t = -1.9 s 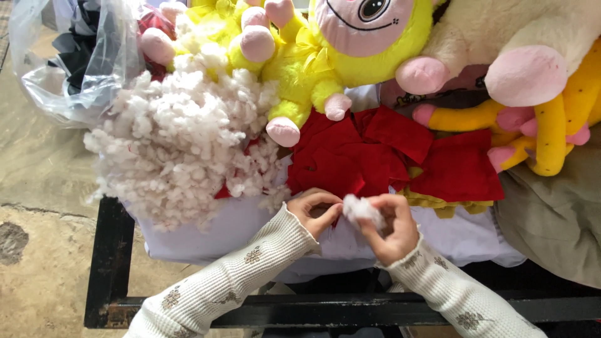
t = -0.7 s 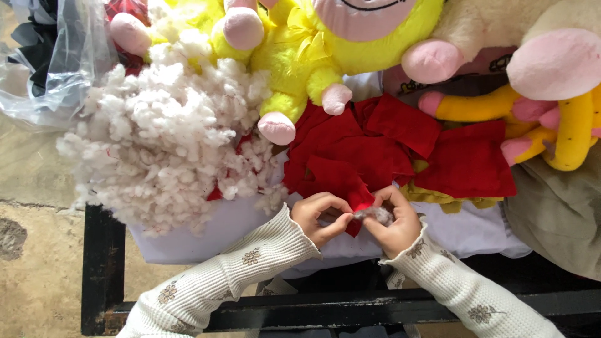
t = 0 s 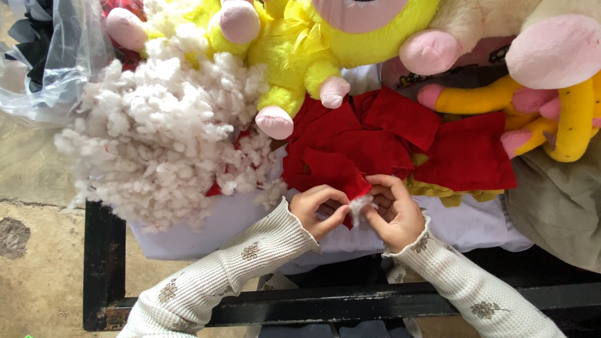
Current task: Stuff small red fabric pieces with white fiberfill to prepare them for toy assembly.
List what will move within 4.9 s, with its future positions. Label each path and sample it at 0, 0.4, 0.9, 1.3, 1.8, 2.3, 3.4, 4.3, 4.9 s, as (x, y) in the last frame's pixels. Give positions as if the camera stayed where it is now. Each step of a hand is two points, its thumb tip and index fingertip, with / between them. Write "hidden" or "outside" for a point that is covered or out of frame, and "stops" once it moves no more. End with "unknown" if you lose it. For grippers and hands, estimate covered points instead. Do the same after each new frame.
red fabric pouch piece: (338, 177) (343, 179) (344, 188) (346, 179) (343, 179) (363, 188) (346, 201) (345, 197) (352, 189)
white fiberfill tuft: (360, 206) (365, 217) hidden hidden hidden hidden hidden hidden hidden
left hand: (348, 206)/(347, 202) (353, 214)/(353, 213) (359, 223)/(359, 223) (346, 206)/(346, 200) (347, 210)/(347, 206) (331, 216)/(323, 196) (333, 204)/(327, 218) (340, 196)/(335, 192) (330, 190)/(341, 205)
right hand: (363, 207)/(368, 181) (357, 212)/(368, 208) (351, 207)/(367, 211) (352, 210)/(362, 199) (357, 211)/(354, 211) (365, 207)/(374, 213) (354, 216)/(357, 213) (348, 219)/(351, 211) (336, 222)/(338, 210)

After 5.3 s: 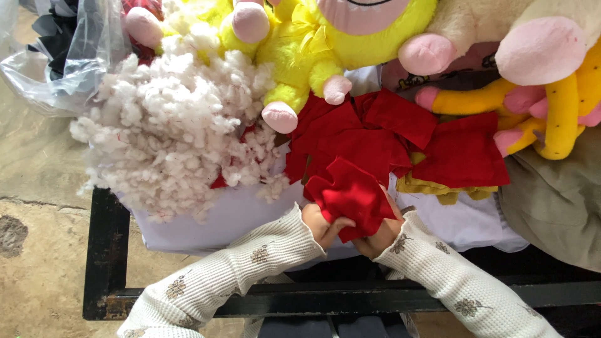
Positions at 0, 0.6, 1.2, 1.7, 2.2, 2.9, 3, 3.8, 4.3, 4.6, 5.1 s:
red fabric pouch piece: (349, 197) (349, 197) (346, 196) (347, 204) (349, 200) (378, 168) (375, 162) (374, 147) stops
white fiberfill tuft: (272, 187) (272, 187) (272, 187) (272, 187) (272, 187) (295, 185) (297, 185) (347, 195) (342, 203) (339, 196) (343, 202)
left hand: (346, 207)/(340, 224) (337, 199)/(338, 198) (344, 201)/(341, 190) (344, 201)/(345, 196) (341, 199)/(338, 195) (281, 191)/(278, 184) (291, 194)/(283, 182) (349, 207)/(351, 187) (350, 210)/(351, 193) (347, 202)/(345, 190) (349, 209)/(350, 189)
right hand: (335, 220)/(337, 206) (346, 222)/(344, 204) (345, 222)/(342, 201) (340, 213)/(350, 189) (345, 214)/(349, 187) (387, 189)/(385, 172) (395, 181)/(395, 175) (357, 202)/(358, 197) (354, 202)/(355, 201) (392, 173)/(386, 176) (359, 199)/(359, 198)

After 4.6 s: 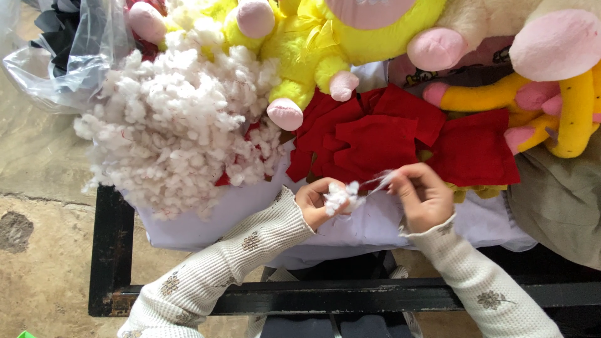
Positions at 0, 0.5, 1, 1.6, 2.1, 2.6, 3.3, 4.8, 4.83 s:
white fiberfill tuft: (342, 197) (346, 203) (341, 202) (347, 198) (345, 202) (351, 204) stops
left hand: (349, 203)/(348, 191) (352, 210)/(353, 190) (350, 215)/(350, 199) (350, 206)/(349, 193) (351, 208)/(353, 193) stops
right hand: (395, 174)/(389, 177) (362, 200)/(362, 199) (373, 189)/(373, 188) (365, 199)/(367, 192) (361, 201)/(358, 196) (372, 192)/(374, 192) (381, 188)/(377, 186) (366, 199)/(366, 202) (366, 198)/(367, 201)

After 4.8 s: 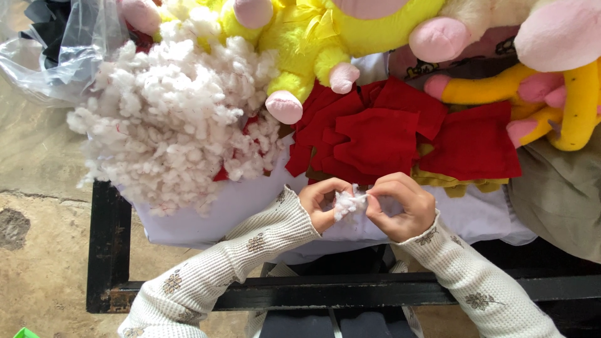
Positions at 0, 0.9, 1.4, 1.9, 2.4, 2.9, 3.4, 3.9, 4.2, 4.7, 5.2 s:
white fiberfill tuft: (349, 203) (350, 195) (346, 198) (341, 194) (347, 189) (355, 190) (354, 193) (364, 184) (352, 180) (359, 186) (352, 186)
left hand: (354, 206)/(354, 193) (351, 202)/(347, 189) (350, 197)/(350, 192) (348, 193)/(349, 184) (348, 195)/(347, 185) (352, 197)/(351, 190) (354, 202)/(349, 195) (351, 196)/(347, 187) (345, 185)/(342, 174) (349, 189)/(348, 176) (344, 179)/(346, 170)
right hand: (366, 193)/(367, 196) (385, 178)/(388, 171) (361, 193)/(360, 188) (355, 198)/(355, 185) (364, 189)/(367, 180) (381, 182)/(379, 176) (373, 185)/(369, 177) (382, 179)/(383, 170) (356, 195)/(357, 184) (369, 192)/(376, 178) (364, 196)/(360, 185)

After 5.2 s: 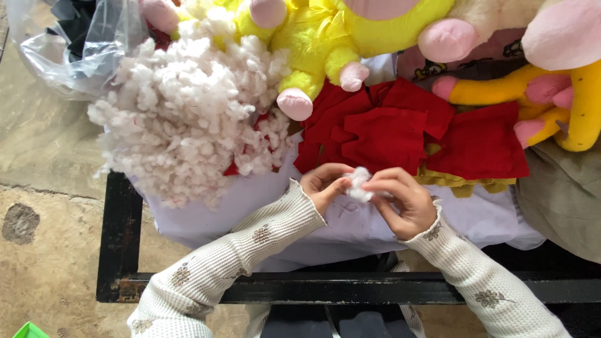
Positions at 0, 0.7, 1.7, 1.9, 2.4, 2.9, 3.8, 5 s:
left hand: (351, 178)/(353, 170) (360, 192)/(360, 175) (352, 187)/(348, 179) (357, 192)/(348, 173) (360, 192)/(355, 184) (359, 191)/(352, 186) (359, 187)/(351, 155) (364, 191)/(362, 178)
right hand: (370, 195)/(366, 184) (381, 177)/(386, 171) (389, 175)/(392, 171) (387, 176)/(387, 170) (380, 182)/(385, 174) (362, 196)/(364, 177) (376, 186)/(373, 170) (370, 189)/(369, 180)

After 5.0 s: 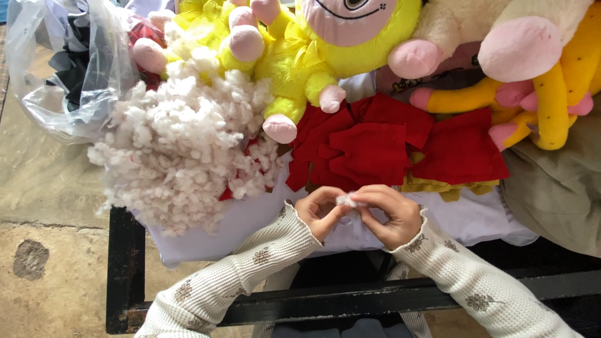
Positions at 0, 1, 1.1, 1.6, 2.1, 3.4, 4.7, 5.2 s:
right hand: (355, 204)/(352, 195) (357, 202)/(359, 202) (363, 198)/(366, 196) (352, 205)/(344, 200) (357, 206)/(354, 196) (353, 207)/(355, 186) (349, 206)/(346, 197) (352, 207)/(355, 198)

